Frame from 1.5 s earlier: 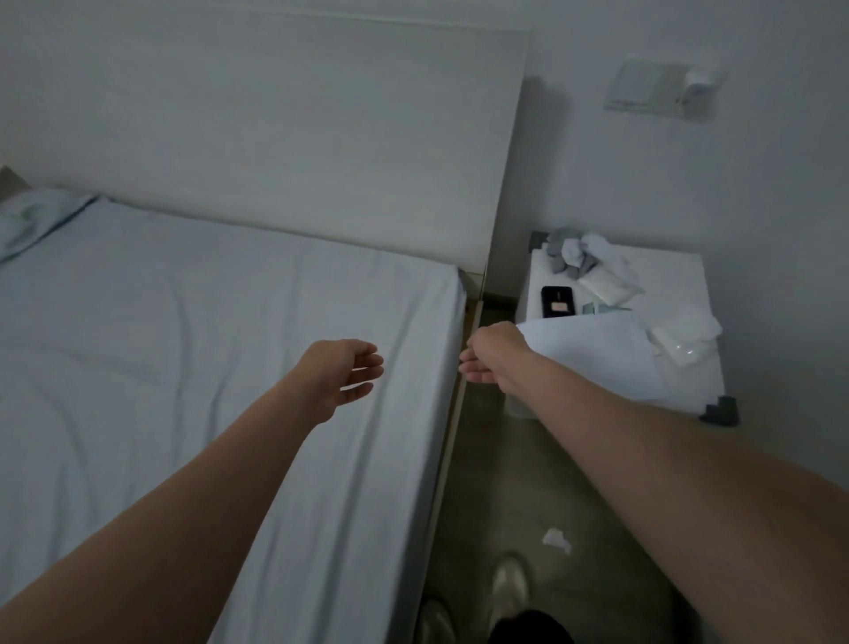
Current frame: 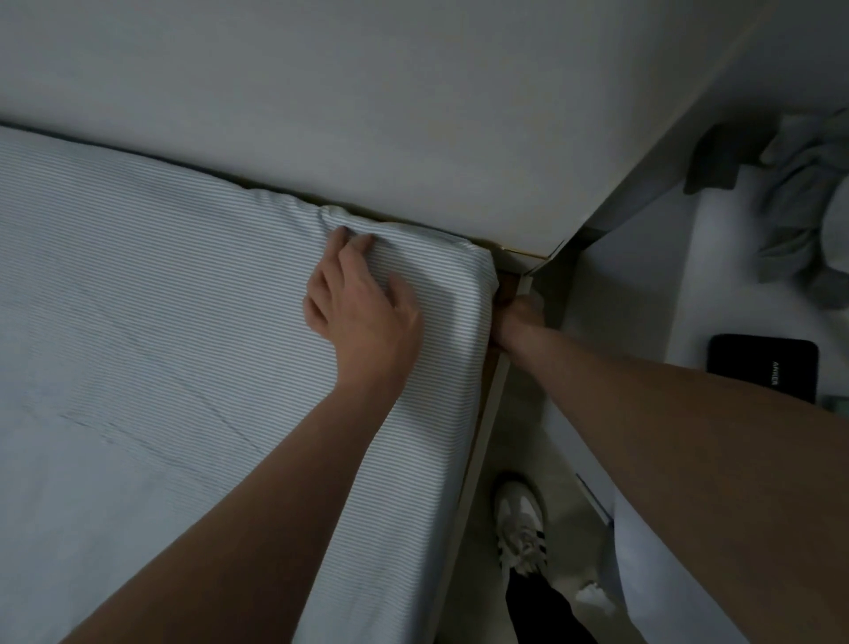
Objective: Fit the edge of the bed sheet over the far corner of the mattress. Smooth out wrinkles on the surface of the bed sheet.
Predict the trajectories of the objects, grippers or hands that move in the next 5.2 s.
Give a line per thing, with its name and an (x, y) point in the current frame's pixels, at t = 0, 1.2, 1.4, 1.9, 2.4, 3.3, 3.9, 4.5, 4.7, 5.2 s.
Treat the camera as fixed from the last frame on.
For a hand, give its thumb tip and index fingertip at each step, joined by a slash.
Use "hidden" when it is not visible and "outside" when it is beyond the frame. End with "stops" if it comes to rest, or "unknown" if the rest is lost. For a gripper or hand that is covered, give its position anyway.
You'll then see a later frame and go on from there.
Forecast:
light blue striped bed sheet: (225, 359) (76, 446) (111, 447) (165, 413) (169, 420) (76, 485) outside outside outside outside
left hand: (394, 282)/(370, 239) (424, 393)/(427, 398) (458, 401)/(446, 397) (451, 392)/(448, 384) (468, 396)/(459, 390) (454, 461)/(422, 412) outside outside outside outside/(146, 615)
right hand: (489, 304)/(494, 316) (461, 307)/(489, 291) (461, 304)/(485, 279) (451, 303)/(474, 281) (468, 305)/(469, 282) (472, 356)/(506, 282) outside/(217, 607) outside/(261, 611) outside (301, 542)/(340, 468)

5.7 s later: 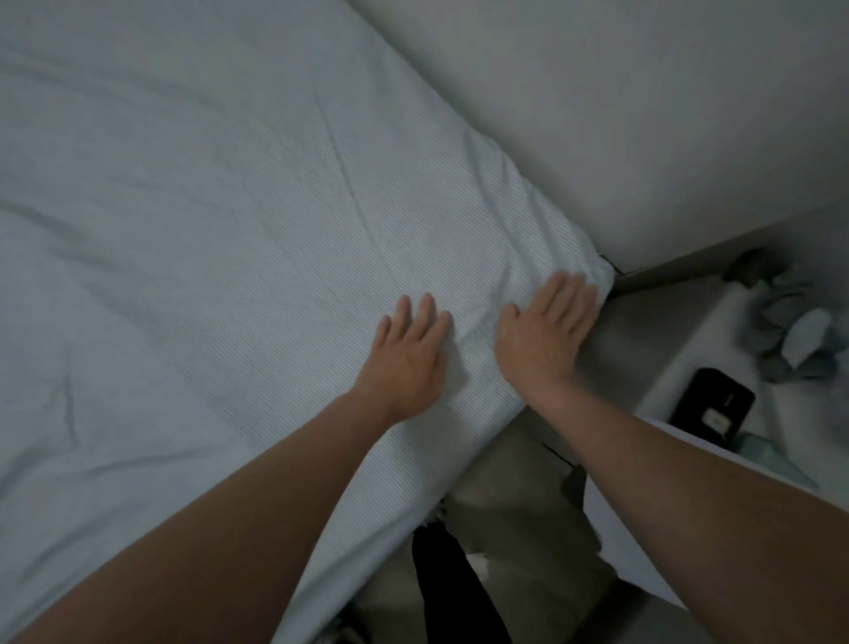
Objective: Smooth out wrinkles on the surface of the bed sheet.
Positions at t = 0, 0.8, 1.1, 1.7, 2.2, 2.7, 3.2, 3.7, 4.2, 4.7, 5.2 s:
light blue striped bed sheet: (252, 279) (255, 276) (186, 295) (35, 529) outside outside outside outside outside outside (9, 549)
left hand: (440, 349)/(442, 302) (394, 340)/(381, 290) (353, 351)/(302, 307) (112, 598)/(49, 586) outside outside outside outside outside outside outside
right hand: (514, 304)/(568, 278) (533, 303)/(578, 278) (372, 319)/(397, 265) (100, 558)/(92, 501) outside outside outside outside outside outside (316, 545)/(383, 506)

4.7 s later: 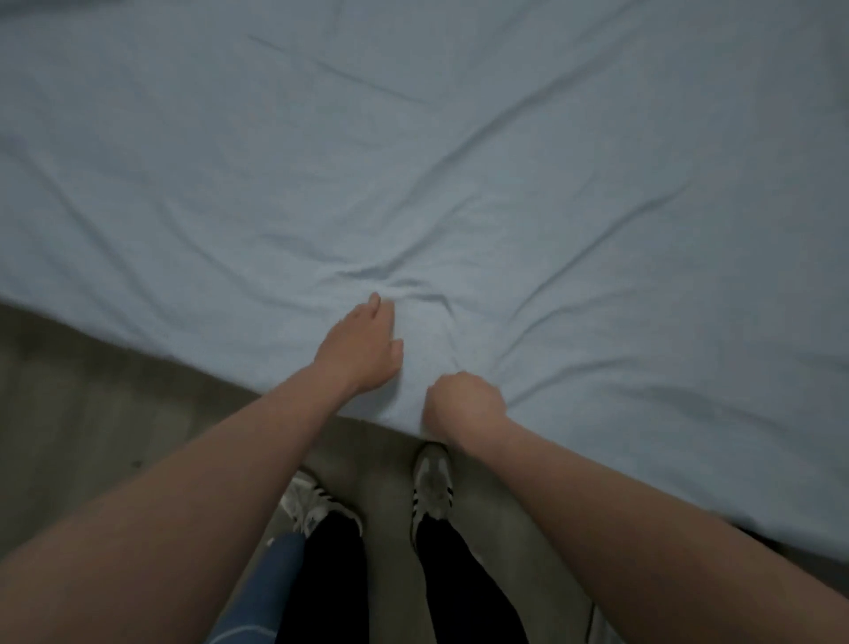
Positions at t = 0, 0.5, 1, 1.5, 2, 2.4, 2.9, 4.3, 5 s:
light blue striped bed sheet: (451, 212) (587, 234) (659, 265) (752, 297) (827, 306) (772, 307) (711, 258) (118, 136) outside
left hand: (398, 338)/(387, 312) (520, 341)/(508, 325) (613, 417)/(593, 411) (716, 447)/(730, 399) (774, 481)/(803, 441) (765, 469)/(755, 402) (687, 377)/(678, 321) (25, 277)/outside outside
right hand: (442, 396)/(443, 395) (660, 447)/(699, 485) (679, 459)/(722, 474) (752, 427)/(784, 411) (840, 434)/outside outside (749, 374)/(792, 359) (39, 313)/(46, 275) outside

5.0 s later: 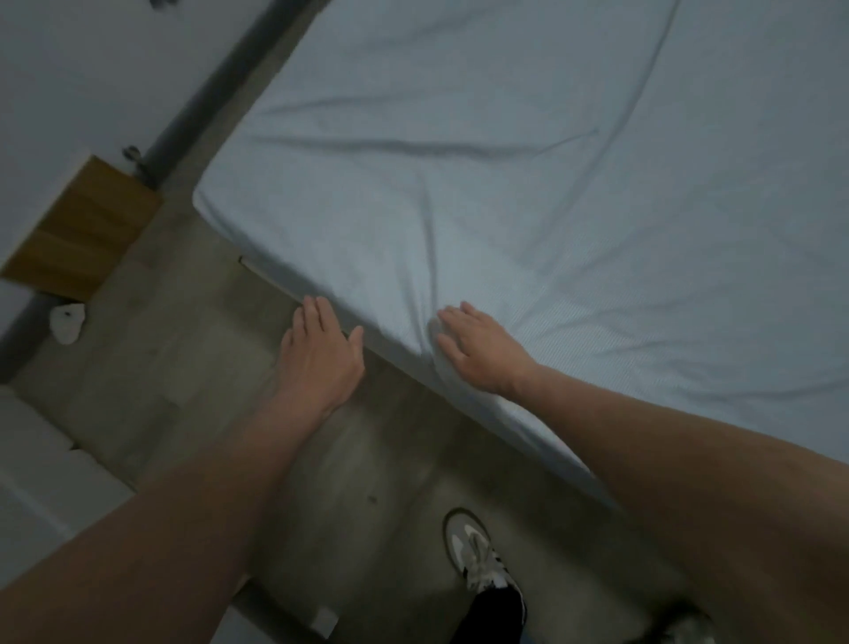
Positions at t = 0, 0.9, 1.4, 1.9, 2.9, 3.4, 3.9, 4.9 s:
light blue striped bed sheet: (557, 199) (505, 135) (415, 156) (392, 150) (551, 222) (595, 242) (689, 273) outside
left hand: (355, 328)/(315, 299) (352, 192)/(342, 158) (208, 185)/(198, 174) (242, 198)/(240, 200) (442, 354)/(423, 347) (516, 384)/(482, 373) (602, 372)/(619, 326) (767, 430)/(734, 410)
right hand: (439, 334)/(442, 328) (437, 198)/(460, 176) (211, 221)/(227, 201) (237, 231)/(249, 239) (455, 416)/(476, 425) (549, 450)/(564, 458) (633, 394)/(676, 383) (824, 549)/outside

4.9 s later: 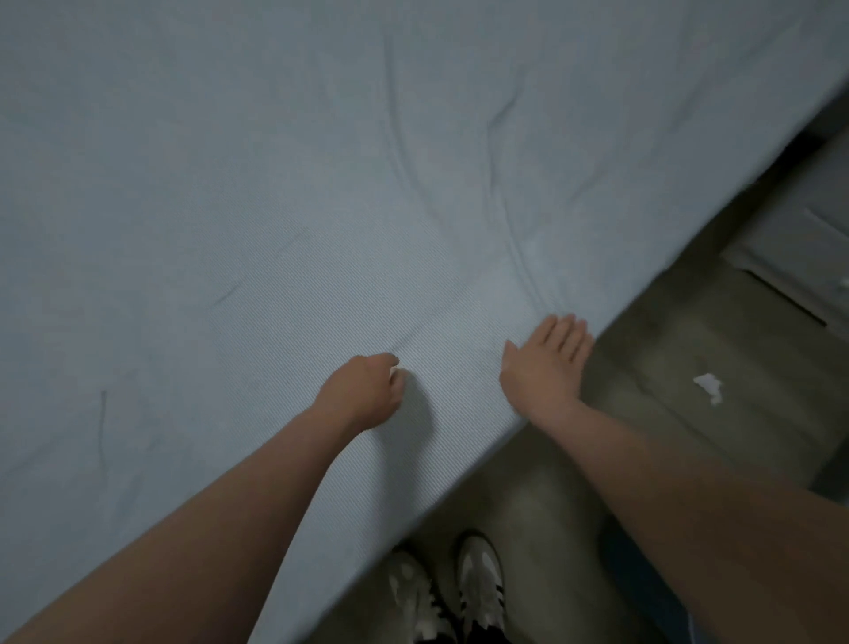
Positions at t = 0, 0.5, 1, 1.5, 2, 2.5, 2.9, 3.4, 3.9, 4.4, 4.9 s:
light blue striped bed sheet: (318, 226) (354, 159) (449, 130) (493, 101) (494, 127) (488, 153) (508, 145) (540, 113) (588, 68) (614, 8) outside
left hand: (401, 369)/(388, 372) (376, 245)/(355, 223) (493, 177)/(457, 155) (536, 167)/(505, 141) (645, 261)/(637, 228) (616, 258)/(587, 282) (591, 266)/(586, 253) (602, 197)/(595, 164) (661, 149)/(643, 117) (686, 103)/(674, 76) (692, 38)/(665, 31)
right hand: (515, 342)/(561, 320) (402, 200)/(415, 159) (534, 167)/(566, 142) (539, 139)/(549, 109) (675, 215)/(717, 195) (651, 271)/(660, 287) (667, 322)/(662, 330) (636, 189)/(649, 160) (660, 127)/(658, 103) (748, 100)/(774, 81) (742, 33)/(765, 7)

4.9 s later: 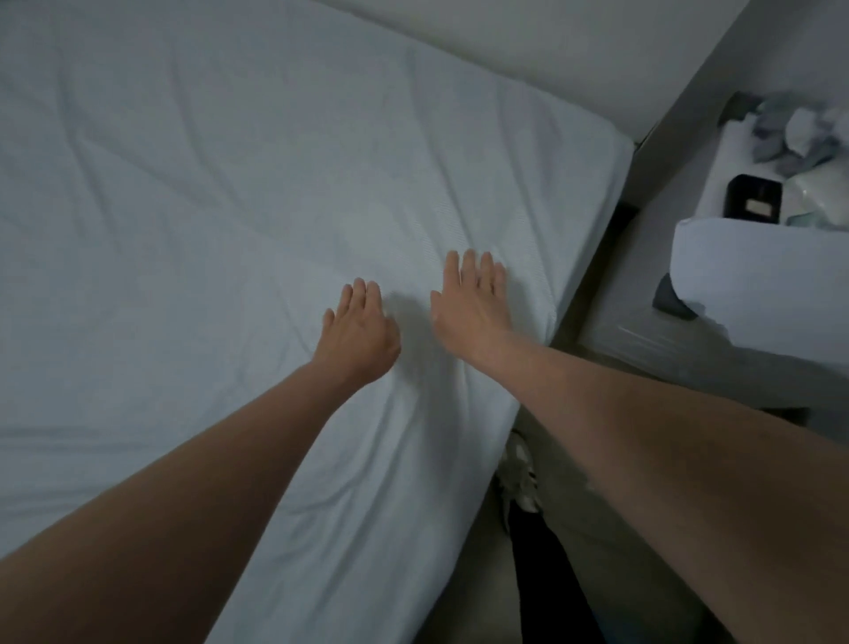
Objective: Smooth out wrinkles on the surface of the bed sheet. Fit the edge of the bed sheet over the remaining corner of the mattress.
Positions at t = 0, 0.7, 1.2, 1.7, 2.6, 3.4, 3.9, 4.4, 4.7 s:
light blue striped bed sheet: (279, 266) (404, 174) (413, 167) (383, 188) (174, 342) (174, 342) (174, 342) (174, 342) outside
left hand: (386, 317)/(368, 294) (532, 208)/(514, 183) (537, 192)/(518, 168) (554, 199)/(537, 167) outside unknown
right hand: (439, 291)/(459, 251) (551, 171)/(574, 141) (563, 153)/(584, 124) (570, 184)/(588, 152) outside unknown

